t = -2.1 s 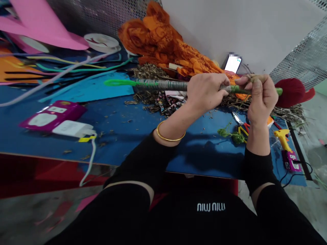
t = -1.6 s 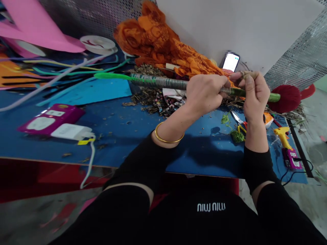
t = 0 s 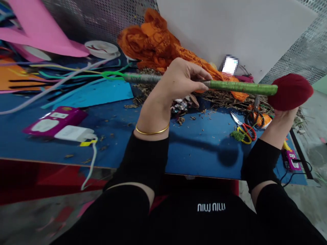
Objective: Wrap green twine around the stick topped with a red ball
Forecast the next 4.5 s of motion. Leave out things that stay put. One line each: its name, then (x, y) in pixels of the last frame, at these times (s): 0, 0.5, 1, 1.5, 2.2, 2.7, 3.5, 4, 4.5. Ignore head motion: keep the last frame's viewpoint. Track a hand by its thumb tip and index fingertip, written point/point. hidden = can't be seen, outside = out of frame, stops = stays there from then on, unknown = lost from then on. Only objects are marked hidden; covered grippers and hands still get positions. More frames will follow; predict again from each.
twine-wrapped stick with red ball: (204, 84) (219, 85) (214, 81) (216, 83) (209, 88) (205, 89) (205, 89) (179, 73) (201, 84)
tangled length of green twine: hidden (233, 112) (207, 138) (220, 125) (222, 123) (221, 127) (224, 123) (279, 106) (269, 98)
left hand: (208, 88)/(212, 84) (221, 88)/(225, 84) (219, 84)/(223, 77) (222, 84)/(223, 80) (220, 90)/(222, 86) (222, 91)/(225, 86) (223, 93)/(228, 89) (204, 78)/(209, 73) (206, 87)/(209, 83)
right hand: (284, 83)/(279, 89) (227, 90)/(224, 88) (238, 90)/(224, 96) (243, 84)/(234, 98) (249, 82)/(238, 89) (243, 78)/(236, 85) (244, 76)/(237, 87) (289, 84)/(290, 85) (288, 79)/(284, 84)

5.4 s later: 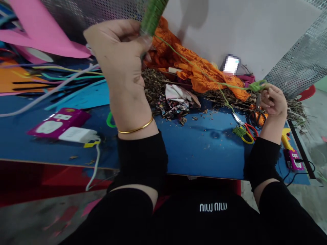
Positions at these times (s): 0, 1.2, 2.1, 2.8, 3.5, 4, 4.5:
twine-wrapped stick with red ball: (146, 37) (216, 78) (216, 90) (209, 92) (207, 90) (185, 77) (205, 79)
tangled length of green twine: (257, 86) (220, 133) (228, 126) (221, 120) (225, 118) (284, 107) (267, 106)
left hand: (154, 41)/(155, 32) (221, 81)/(224, 74) (224, 93)/(225, 89) (228, 96)/(230, 91) (226, 96)/(231, 90) (208, 84)/(213, 77) (209, 85)/(209, 73)
right hand: (270, 90)/(264, 86) (240, 91)/(224, 99) (252, 81)/(238, 86) (242, 80)/(232, 86) (252, 77)/(244, 86) (293, 79)/(291, 85) (271, 78)/(267, 81)

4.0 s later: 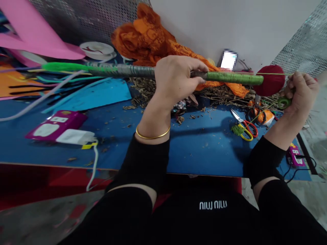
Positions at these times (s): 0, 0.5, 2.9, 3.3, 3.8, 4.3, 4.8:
twine-wrapped stick with red ball: (179, 73) (198, 75) hidden hidden hidden outside (198, 65)
tangled length of green twine: (284, 102) (266, 102) (198, 116) (198, 116) (244, 114) (230, 125) (225, 125)
left hand: (203, 81)/(208, 72) (202, 81)/(202, 68) unknown
right hand: (293, 72)/(291, 78) (270, 72)/(266, 75) (211, 118)/(213, 112) (213, 112)/(213, 112) (246, 102)/(247, 106) (275, 101)/(278, 97) (214, 78)/(213, 63)

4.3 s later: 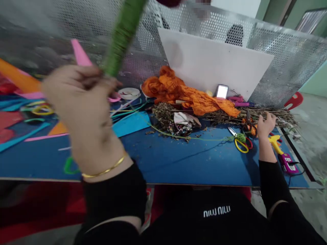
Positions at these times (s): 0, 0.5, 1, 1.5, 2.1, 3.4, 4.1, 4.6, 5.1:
twine-wrapped stick with red ball: (106, 76) (199, 102) (199, 103) (206, 108) (209, 110) (207, 115) (204, 113) (196, 111) (201, 108)
tangled length of green twine: (228, 139) (223, 140) (222, 136) (220, 137) (221, 137) (222, 139) (228, 134) (243, 125) (242, 122)
left hand: (114, 86)/(103, 67) (202, 104)/(203, 100) (202, 103)/(205, 98) (210, 107)/(211, 98) (212, 110)/(213, 106) (213, 114)/(214, 112) (211, 112)/(214, 109) (203, 112)/(205, 108) (206, 109)/(208, 106)
right hand: (261, 116)/(263, 113) (210, 109)/(208, 100) (224, 105)/(218, 112) (224, 103)/(221, 113) (222, 109)/(217, 120) (222, 102)/(215, 102) (232, 98)/(229, 102) (282, 97)/(276, 99) (244, 102)/(246, 101)

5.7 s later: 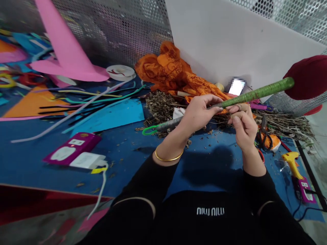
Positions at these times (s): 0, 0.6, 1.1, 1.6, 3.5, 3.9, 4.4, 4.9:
twine-wrapped stick with red ball: (215, 108) (220, 116) (222, 113) (219, 116) (214, 112) (215, 110) (216, 110) (218, 111)
tangled length of green twine: hidden hidden hidden (233, 127) (254, 133) hidden hidden hidden
left hand: (222, 109)/(224, 105) (225, 119)/(230, 113) (225, 116)/(228, 112) (224, 119)/(228, 115) (219, 118)/(225, 110) (221, 114)/(227, 106) stops
right hand: (236, 117)/(229, 125) (248, 106)/(244, 119) (248, 113)/(239, 122) (245, 111)/(236, 113) (267, 109)/(264, 110) (225, 117)/(225, 123) (244, 111)/(239, 125) (246, 116)/(237, 127)

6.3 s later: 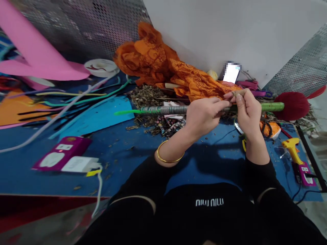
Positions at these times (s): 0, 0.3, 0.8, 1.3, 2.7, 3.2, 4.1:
twine-wrapped stick with red ball: (212, 109) (207, 106) (191, 100) (206, 100) (210, 103) (208, 109) (208, 110)
left hand: (219, 110)/(228, 105) (216, 108)/(224, 103) (201, 103)/(210, 97) (213, 106)/(218, 97) (215, 103)/(218, 98) (216, 111)/(221, 107) (220, 112)/(229, 110)
right hand: (237, 94)/(230, 100) (245, 92)/(241, 104) (319, 85)/(308, 95) (254, 94)/(250, 92) (236, 104)/(228, 117) (238, 91)/(230, 98) (232, 90)/(229, 99)

